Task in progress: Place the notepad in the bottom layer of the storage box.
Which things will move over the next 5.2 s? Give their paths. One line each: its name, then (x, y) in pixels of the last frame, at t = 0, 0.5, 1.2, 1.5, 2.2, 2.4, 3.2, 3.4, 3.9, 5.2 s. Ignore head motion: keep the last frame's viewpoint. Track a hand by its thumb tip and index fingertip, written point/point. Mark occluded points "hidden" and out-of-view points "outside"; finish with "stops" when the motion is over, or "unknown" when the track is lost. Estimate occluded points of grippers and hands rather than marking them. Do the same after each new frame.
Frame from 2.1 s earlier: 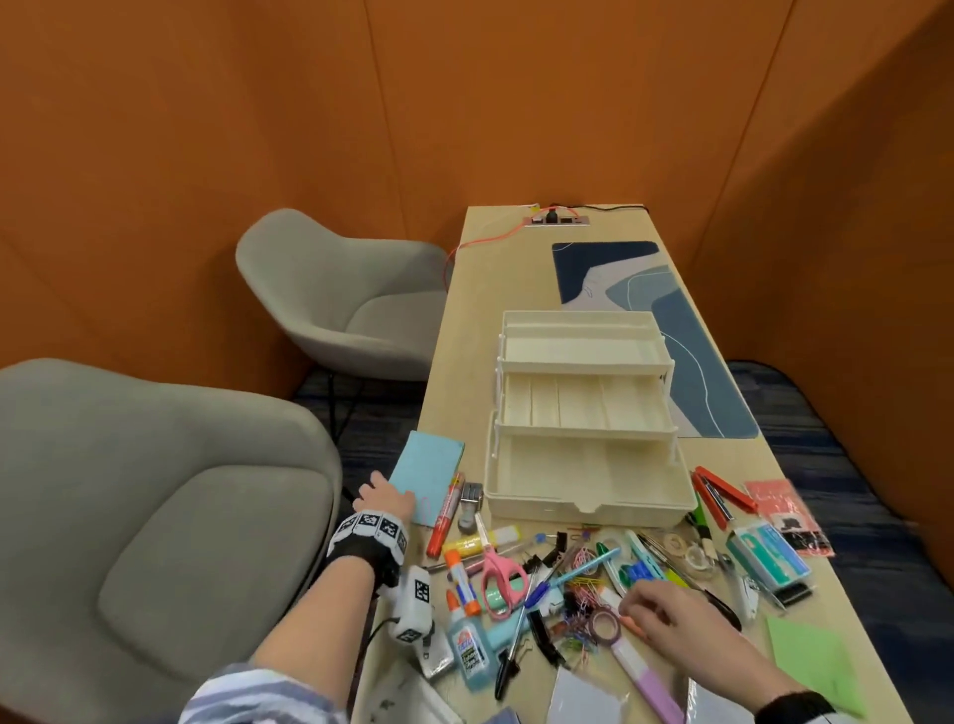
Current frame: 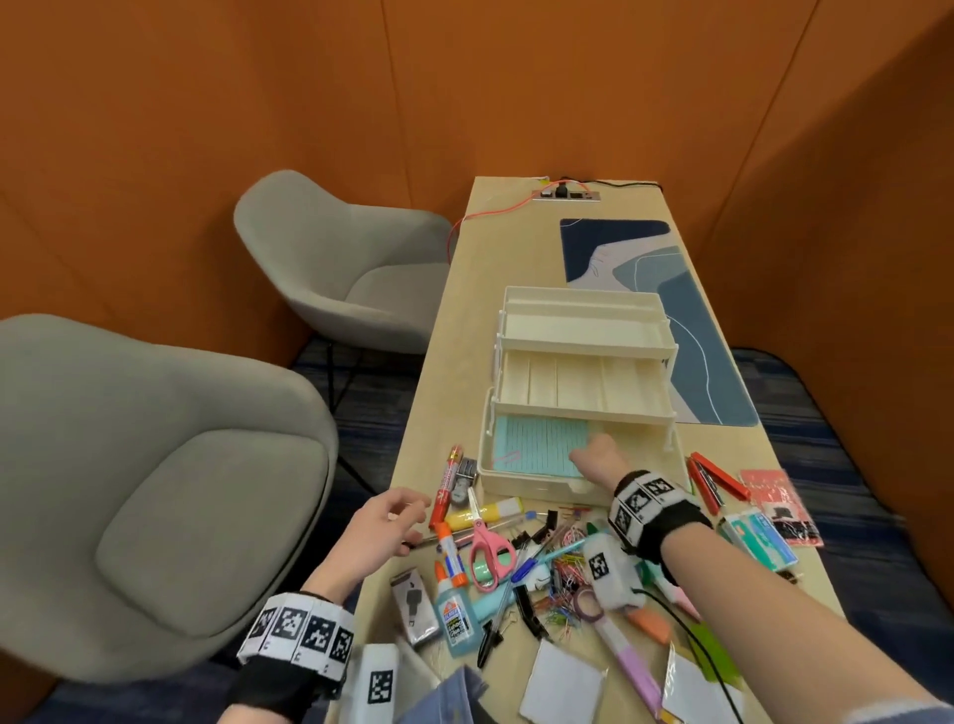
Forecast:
light blue notepad: (540, 445) (560, 444) stops
white Artline stamp pad: (408, 686) (408, 686) (421, 688) (411, 680) (543, 432) (530, 424) (531, 421) (543, 425) (530, 424) (511, 419)
red printed packet: (781, 506) (781, 506) (781, 506) (781, 506) (781, 506) (781, 506) (771, 489) (775, 493) (789, 468) (562, 452)
left hand: (424, 502)/(435, 505) (409, 599)/(385, 562) (435, 677)/(358, 622) (404, 705)/(372, 662) (518, 453)/(537, 436) (510, 445)/(513, 440) (543, 450)/(543, 450) (546, 455)/(545, 454) (571, 449)/(554, 461) (542, 453)/(518, 465)
right hand: (584, 451)/(588, 445) (610, 551)/(589, 553) (583, 560)/(564, 569) (594, 559)/(577, 573) (600, 482)/(580, 484) (571, 452)/(558, 445) (802, 510)/(791, 504) (794, 530)/(771, 522) (812, 490)/(798, 469) (573, 461)/(573, 466)

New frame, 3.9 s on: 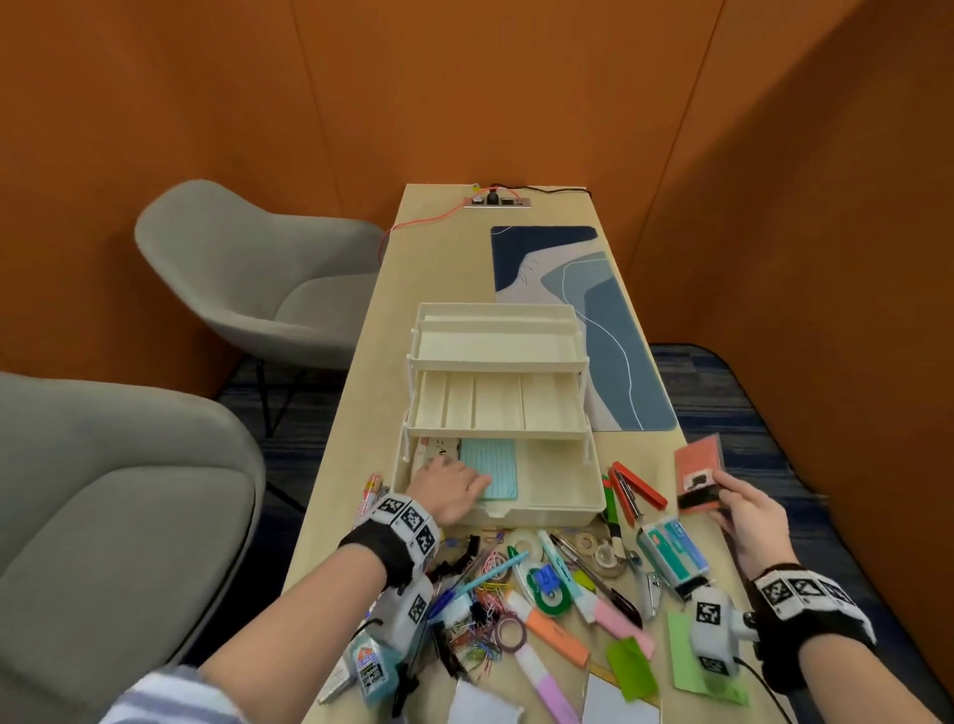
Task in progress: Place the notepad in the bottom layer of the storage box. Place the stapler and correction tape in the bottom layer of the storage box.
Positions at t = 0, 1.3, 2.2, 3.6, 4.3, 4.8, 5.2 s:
red printed packet: (699, 473) (484, 473) (464, 466) hidden hidden hidden hidden
red stapler: (632, 488) (632, 488) (632, 488) (632, 488) (617, 474) (613, 476) (626, 470)
left hand: (487, 473)/(475, 484) (458, 478)/(438, 491) (459, 481)/(442, 489) (445, 498)/(415, 440) (447, 524)/(452, 507) (479, 559)/(483, 548) (546, 574)/(552, 562)
right hand: (719, 495)/(707, 474) (493, 483)/(496, 486) (470, 471)/(477, 480) (451, 458)/(448, 466) (626, 467)/(611, 462) (627, 487)/(615, 483) (628, 489)/(616, 487)

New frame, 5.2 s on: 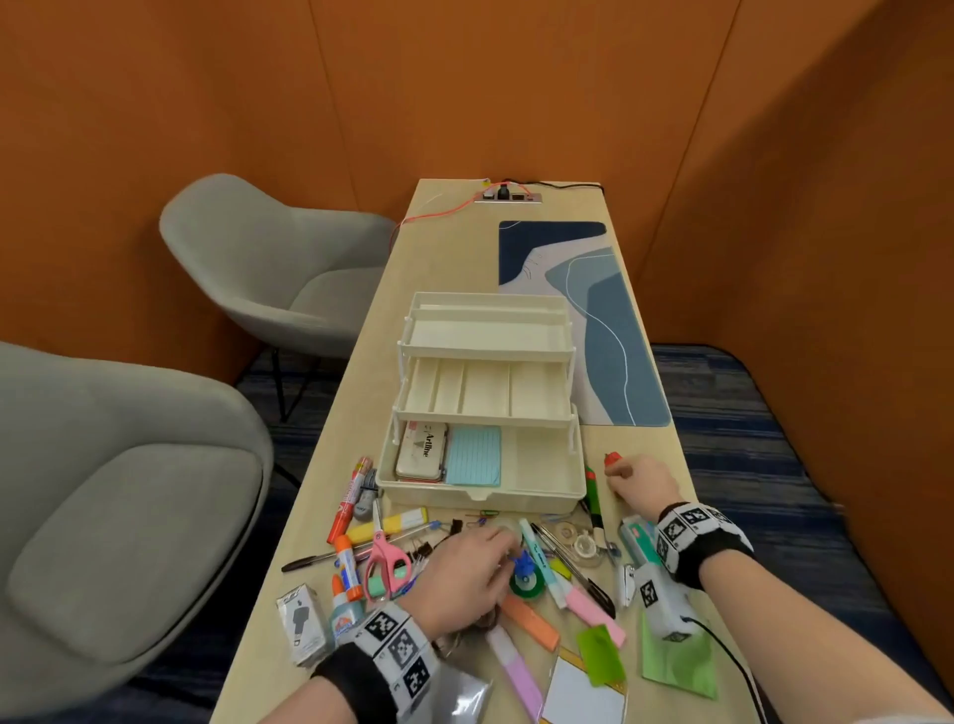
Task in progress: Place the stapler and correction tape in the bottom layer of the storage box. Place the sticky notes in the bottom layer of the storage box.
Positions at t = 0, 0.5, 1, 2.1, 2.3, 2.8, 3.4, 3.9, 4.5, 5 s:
red stapler: (614, 463) (713, 485) (723, 510) (561, 458) (546, 448) (531, 455) (529, 438) (526, 449) stops
green and blue box: (638, 539) (669, 548) (663, 536) (517, 451) (515, 449) (516, 446) (512, 443) (502, 445) stops
yellow-edged white sticky notes: (583, 693) (583, 693) (583, 693) (583, 693) (583, 693) (583, 693) (583, 693) (583, 693) (583, 693) (564, 707)
left hand: (514, 555)/(523, 544) (665, 580)/(658, 521) (671, 562)/(667, 504) (506, 467)/(532, 439) (494, 463)/(517, 431) (493, 464)/(509, 428) (510, 464)/(512, 421) (445, 538)/(453, 541) (462, 661)/(461, 615) outside/(476, 646)
right hand: (610, 480)/(599, 478) (738, 491)/(727, 468) (735, 506)/(729, 492) (570, 462)/(552, 450) (563, 451)/(549, 439) (524, 434)/(528, 459) (525, 439)/(528, 437) (528, 580)/(513, 586) (571, 643)/(556, 640) outside/(546, 669)

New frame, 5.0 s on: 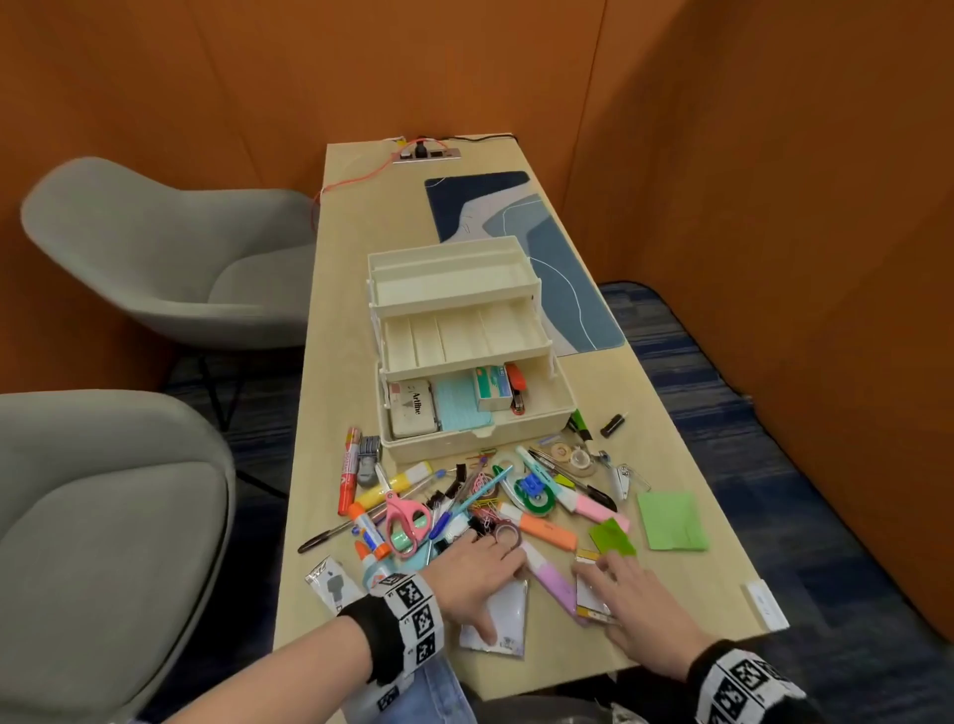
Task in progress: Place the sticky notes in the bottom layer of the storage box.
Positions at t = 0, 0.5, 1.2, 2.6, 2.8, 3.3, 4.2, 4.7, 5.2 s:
wrapped white sticky notes: (498, 618) (489, 537) (473, 462) (488, 484) (500, 492) (479, 469) (447, 398) (446, 397) (453, 393)
yellow-edged white sticky notes: (593, 593) (574, 511) (530, 453) (516, 463) (534, 472) hidden hidden hidden hidden
green sticky notes: (672, 521) (672, 521) (672, 521) (684, 490) (618, 430) (506, 453) hidden hidden hidden
left hand: (497, 638)/(510, 565) (488, 527)/(481, 516) (463, 449)/(489, 447) (479, 474)/(482, 458) (490, 478)/(503, 466) (469, 452)/(459, 437) (431, 421)/(433, 424) (447, 411)/(443, 436) (470, 408)/(462, 429)
right hand: (609, 616)/(574, 566) (591, 501)/(574, 497) (545, 471)/(533, 469) (695, 495)/(710, 474) (630, 435)/(644, 404) (510, 443)/(499, 424) (464, 390)/(482, 383) (465, 384)/(481, 385) (487, 397)/(474, 397)

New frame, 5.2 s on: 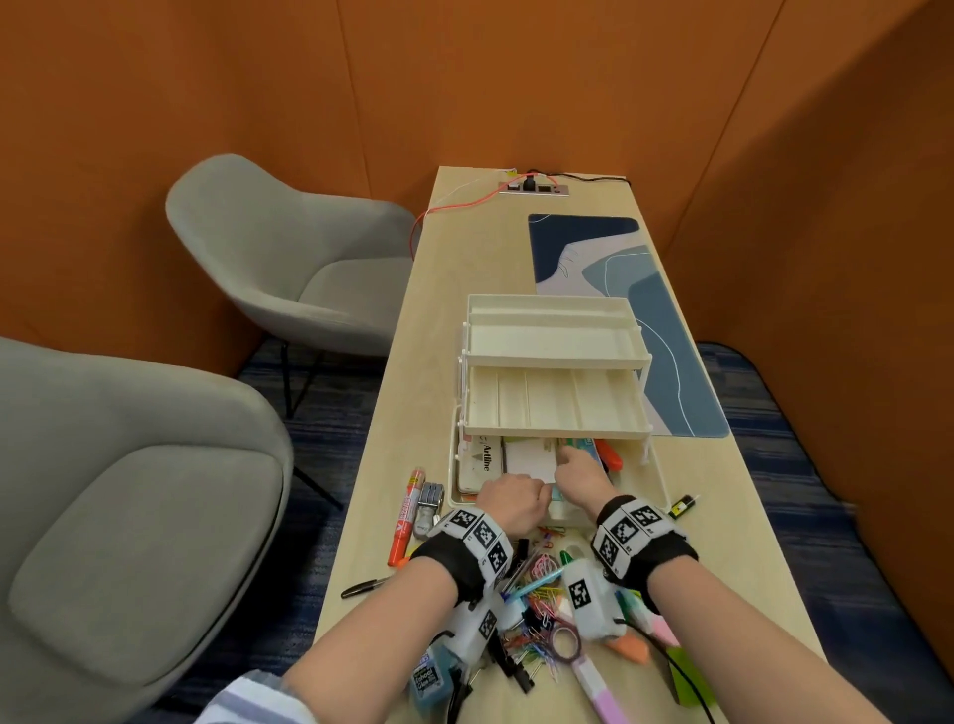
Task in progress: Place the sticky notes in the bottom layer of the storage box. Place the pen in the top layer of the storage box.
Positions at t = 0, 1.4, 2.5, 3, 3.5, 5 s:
bunch of blue pens: hidden (533, 592) (505, 604) (515, 579) (503, 551) (594, 570)
bunch of black pens: (364, 587) (364, 587) (364, 587) (390, 515) (388, 535) (387, 534)
pink scissors: (456, 604) (456, 604) (456, 604) (456, 604) (456, 604) (582, 643)
left hand: (547, 482)/(532, 499) (517, 511)/(529, 505) (483, 638)/(467, 638) (397, 545)/(402, 565) (390, 567)/(376, 577) (366, 572)/(363, 572)
right hand: (567, 472)/(552, 467) (594, 488)/(572, 483) (549, 609)/(522, 573) (543, 562)/(539, 559) (524, 557)/(529, 548) (589, 624)/(603, 620)

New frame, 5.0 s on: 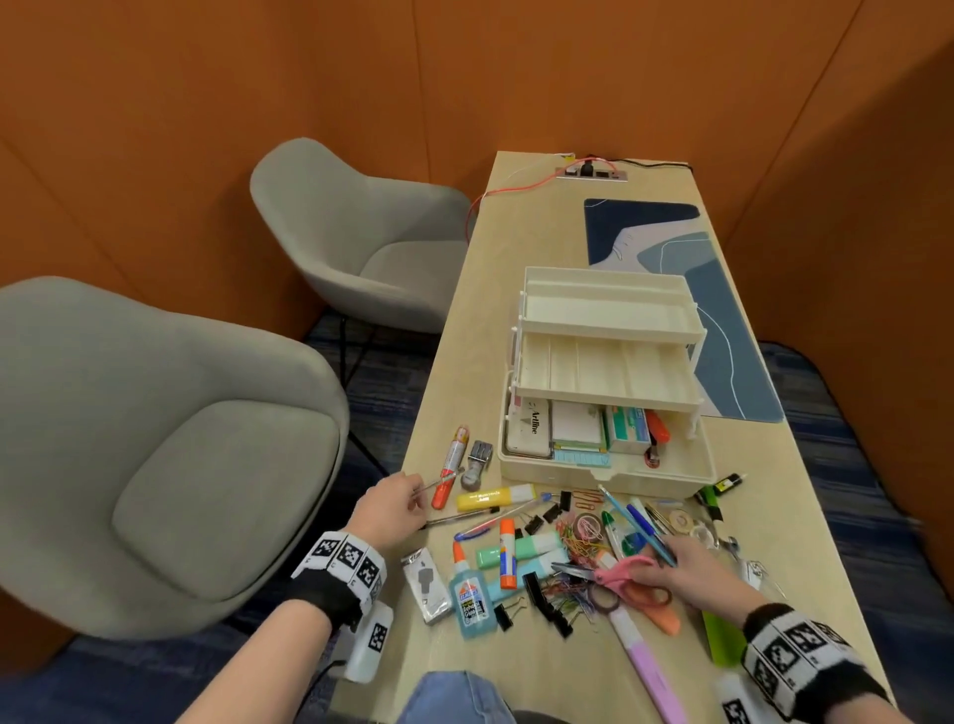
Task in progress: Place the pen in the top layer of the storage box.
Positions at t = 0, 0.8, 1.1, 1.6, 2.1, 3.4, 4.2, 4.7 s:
bunch of blue pens: (637, 525) (495, 493) (553, 437) (602, 265) (585, 275) (631, 284) stops
bunch of black pens: (438, 484) (442, 504) (454, 490) (523, 334) (580, 248) (604, 281) (652, 283) (652, 283)
green pen: (710, 503) (710, 503) (710, 503) (710, 503) (710, 503) (710, 503) (714, 490) (737, 456)
left hand: (421, 511)/(418, 510) (428, 521)/(428, 519) (429, 511)/(423, 512) (493, 352)/(489, 352) (550, 254)/(550, 253) (569, 287)/(566, 282) (606, 445)/(622, 434) (576, 512)/(589, 512)
right hand: (628, 575)/(642, 574) (523, 502)/(522, 493) (577, 453)/(585, 457) (640, 269)/(626, 272) (629, 273)/(603, 264) (750, 384)/(737, 361) (708, 507)/(723, 511) (752, 486)/(746, 496)

